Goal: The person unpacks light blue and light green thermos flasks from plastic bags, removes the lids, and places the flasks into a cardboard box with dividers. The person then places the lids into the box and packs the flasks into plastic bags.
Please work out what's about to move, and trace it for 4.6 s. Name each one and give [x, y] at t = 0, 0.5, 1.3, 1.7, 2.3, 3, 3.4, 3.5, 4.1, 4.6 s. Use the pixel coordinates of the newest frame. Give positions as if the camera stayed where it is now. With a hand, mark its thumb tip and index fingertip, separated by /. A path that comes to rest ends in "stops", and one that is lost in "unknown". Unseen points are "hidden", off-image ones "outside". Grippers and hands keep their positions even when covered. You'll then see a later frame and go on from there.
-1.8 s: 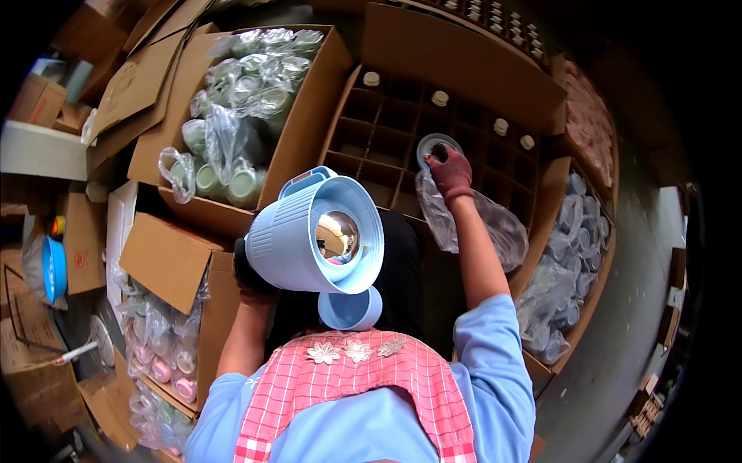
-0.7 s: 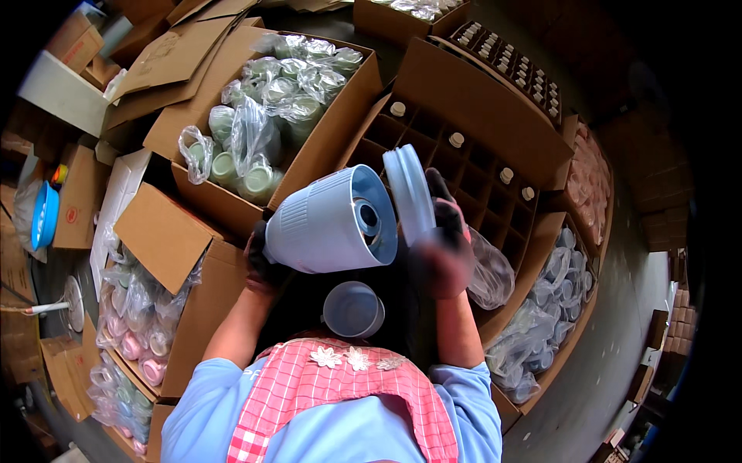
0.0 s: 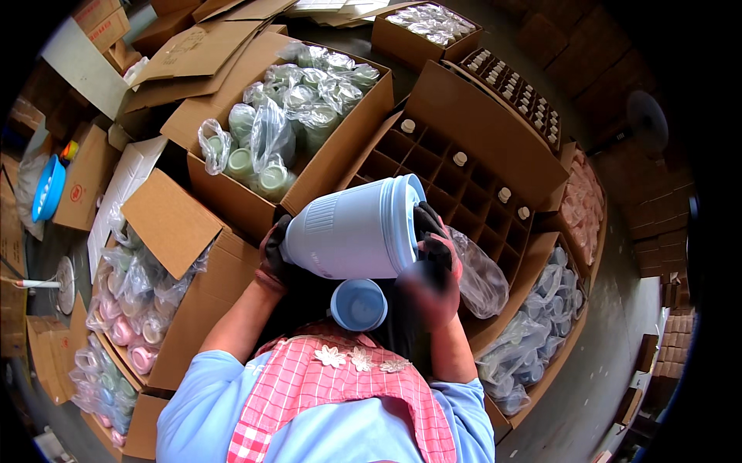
light blue thermos flask: [345, 230] [369, 218] [361, 228] [386, 224] [396, 217] [389, 204] [368, 205] [367, 210] [376, 214] [363, 223]
light blue round base lid: [405, 223] [447, 216] [422, 229] [464, 232] [463, 206] [452, 199] [428, 213] [427, 216] [435, 223] [416, 231]
left hand: [283, 223]/[299, 230] [292, 244]/[283, 192] [289, 218]/[311, 216] [309, 236]/[304, 169] [339, 274]/[338, 215] [321, 221]/[311, 175] [269, 189]/[292, 173] [273, 190]/[296, 178] [278, 191]/[297, 178] [310, 197]/[330, 194]
right hand: [406, 280]/[427, 235] [455, 236]/[445, 229] [416, 288]/[428, 219] [476, 231]/[457, 206] [463, 234]/[467, 213] [474, 226]/[468, 207] [487, 249]/[471, 204] [437, 285]/[450, 220] [433, 274]/[451, 215] [444, 265]/[433, 252]

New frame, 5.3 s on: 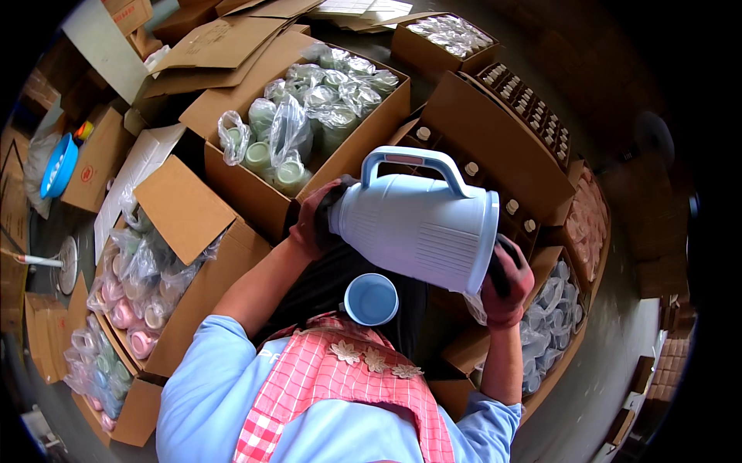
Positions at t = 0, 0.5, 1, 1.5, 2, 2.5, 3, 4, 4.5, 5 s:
light blue thermos flask: [413, 229] [408, 221] [422, 248] [415, 247] [411, 288] [374, 275] [387, 273] [389, 271] [363, 211] [313, 133]
light blue round base lid: [487, 243] [481, 233] [486, 272] [480, 266] [455, 265] [383, 235] [393, 246] [413, 228] hidden hidden
light blue cup lid: [371, 300] [371, 300] [371, 300] [371, 300] [357, 319] [349, 332] hidden hidden [364, 302] [323, 147]
clear plastic bag: [475, 306] [475, 306] [475, 306] [475, 306] [475, 306] [475, 306] [463, 204] [441, 224] [350, 184] [284, 108]
left hand: [352, 209]/[353, 189] [346, 219]/[339, 187] [361, 245]/[363, 191] [353, 237]/[343, 202] [352, 283]/[364, 221] [335, 265]/[341, 234] [366, 201]/[365, 157] [330, 251]/[344, 218] [320, 230]/[329, 232] [301, 148]/[323, 142]
right hand: [483, 264]/[492, 242] [482, 255]/[489, 236] [472, 256]/[467, 245] [486, 273]/[494, 256] [464, 269]/[462, 259] [485, 232]/[490, 231] [442, 220]/[438, 219] [400, 337]/[401, 327] [367, 311]/[394, 274] [324, 141]/[315, 118]

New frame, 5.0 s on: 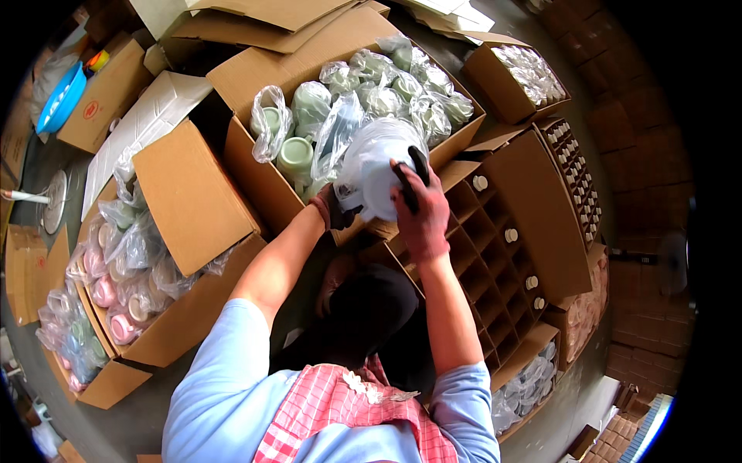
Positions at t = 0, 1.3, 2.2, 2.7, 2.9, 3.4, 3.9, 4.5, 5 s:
light blue thermos flask: [380, 168] [366, 172] stops
light blue cup lid: [388, 191] [377, 156] stops
clear plastic bag: [377, 156] [362, 176] [357, 173] stops
light green thermos flask: hidden [405, 140] [486, 131] [467, 342] [426, 370] [432, 376] [427, 381] [450, 370] [473, 355]
light green round base lid: hidden hidden hidden [521, 313] [468, 342] [472, 361] [474, 364] [505, 352] [513, 364]
light green cup lid: hidden hidden hidden hidden [363, 394] [362, 373] [350, 376] [362, 365] [362, 365]
clear plastic bag: hidden [406, 137] [458, 108] [439, 322] [420, 338] [498, 365] [457, 289] stops
left hand: [355, 172]/[384, 175] [365, 161]/[353, 151] [473, 132]/[477, 131] [377, 434]/[407, 411] [427, 360]/[455, 324] [431, 377]/[454, 312] [411, 392]/[434, 330] [400, 406]/[426, 365] [407, 346]/[421, 294]
right hand: [396, 194]/[398, 162] [376, 187]/[376, 178] [432, 206]/[427, 198] [531, 312]/[521, 308] [519, 354]/[509, 344] [561, 370]/[567, 369] [467, 368]/[472, 356] [513, 366]/[507, 356] [535, 374]/[525, 359]

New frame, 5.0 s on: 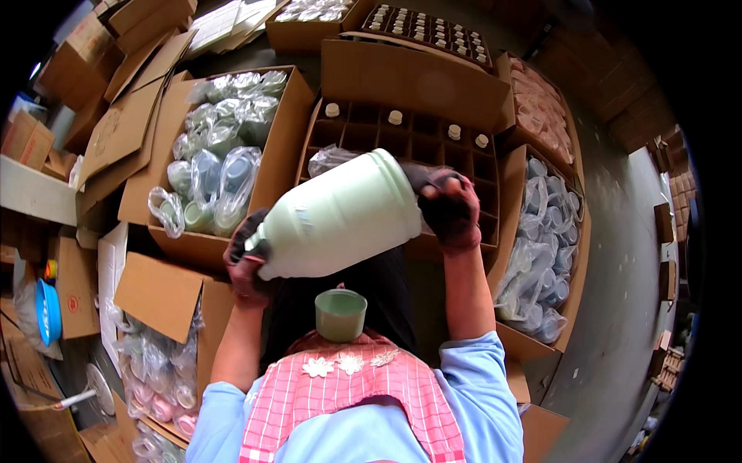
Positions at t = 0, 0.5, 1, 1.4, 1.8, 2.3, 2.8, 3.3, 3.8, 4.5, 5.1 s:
light green thermos flask: [339, 218] [345, 180] [304, 174] [298, 179] [294, 180] [305, 192] [305, 291] [303, 281] [380, 245] [394, 249] [299, 229]
light green round base lid: [399, 191] [398, 163] [385, 147] [390, 174] stops
silver glass flask liner: [394, 120] [394, 120] [394, 120] [394, 120] [394, 124] [415, 200] [377, 322] [361, 273] [334, 249] [359, 257] [329, 223]
left hand: [263, 255]/[262, 216] [278, 209]/[268, 180] [245, 189]/[259, 180] [239, 194]/[255, 185] [236, 196]/[252, 187] [224, 183]/[254, 171] [235, 254]/[272, 245] [238, 261]/[266, 248] [344, 304]/[286, 206] [361, 295]/[297, 192] [225, 247]/[243, 231]
right hand: [449, 178]/[426, 179] [425, 161]/[406, 158] [388, 181]/[398, 169] [393, 134]/[399, 129] [393, 130]/[406, 111] [435, 142]/[393, 110] [390, 248]/[392, 231] [367, 304]/[384, 247] [429, 259]/[411, 244] [434, 245]/[413, 237] [390, 182]/[396, 174]

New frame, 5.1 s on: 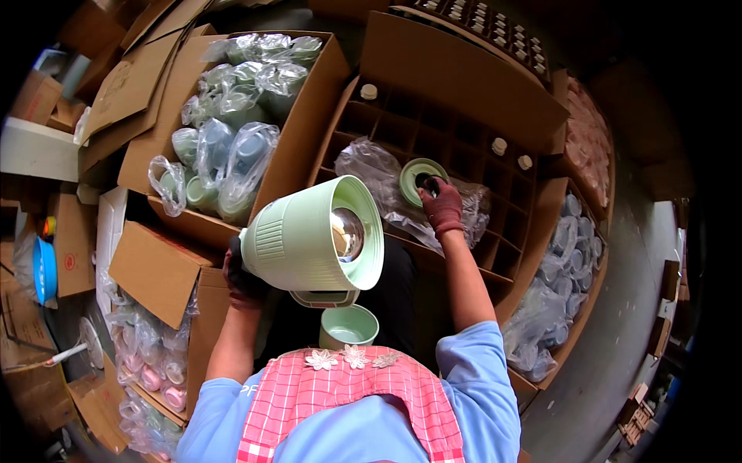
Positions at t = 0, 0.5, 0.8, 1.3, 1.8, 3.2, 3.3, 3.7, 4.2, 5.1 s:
light green thermos flask: [311, 237] [307, 233] [319, 231] [334, 247] [355, 242] [375, 230] [381, 234] [377, 237] [369, 242] [329, 241]
light green round base lid: [423, 183] [427, 180] [422, 197] [398, 255] [445, 237] [457, 205] [458, 206] [443, 206] [435, 213] [406, 247]
silver glass flask liner: [345, 234] [339, 227] [359, 223] hidden hidden hidden hidden hidden hidden hidden
left hand: [225, 247]/[247, 230] [228, 241]/[248, 236] [241, 243]/[259, 235] [246, 254]/[264, 252] [274, 324]/[224, 255] [309, 311]/[261, 239] [310, 321]/[275, 246] [327, 342]/[297, 288] [328, 340]/[306, 292] [241, 223]/[265, 223]
right hand: [420, 191]/[428, 183] [421, 197]/[436, 182] [434, 252]/[432, 201] [397, 330]/[413, 272] [453, 254]/[445, 240] [438, 247]/[466, 224] [442, 246]/[466, 222] [431, 256]/[462, 224] [445, 222]/[437, 205] [424, 293]/[416, 291]

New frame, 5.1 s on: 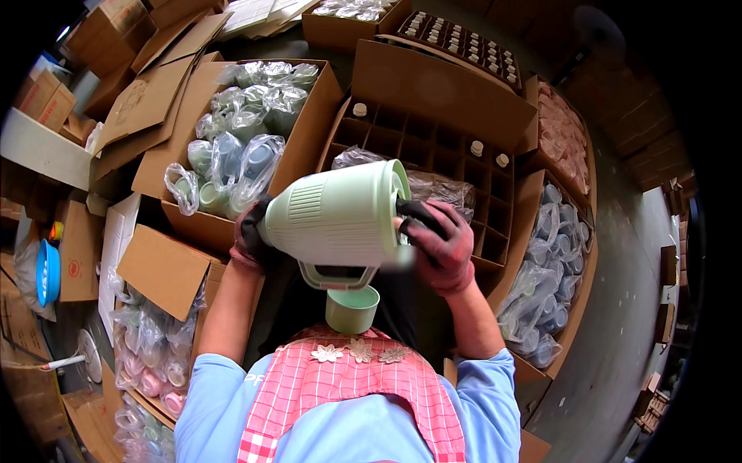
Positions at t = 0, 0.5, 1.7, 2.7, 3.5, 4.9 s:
light green thermos flask: [332, 218] [386, 232] [392, 231] [343, 272] [372, 272] [361, 237]
light green round base lid: [397, 212] [468, 231] [486, 228] [344, 229] [382, 242] [368, 175]
light green cup lid: [351, 309] [351, 309] [351, 309] [344, 331] hidden [347, 317]
clear plastic bag: [427, 189] [427, 189] [427, 189] [427, 189] [382, 149] [392, 249]
left hand: [258, 202]/[278, 202] [302, 246]/[304, 202] [289, 223]/[308, 202] [299, 246]/[305, 240] [362, 170]/[366, 161] [328, 245]/[341, 244]
right hand: [413, 235]/[405, 223] [440, 219]/[430, 212] [464, 237]/[462, 221] [416, 202]/[410, 203] [398, 193]/[402, 187] [381, 370]/[381, 354]

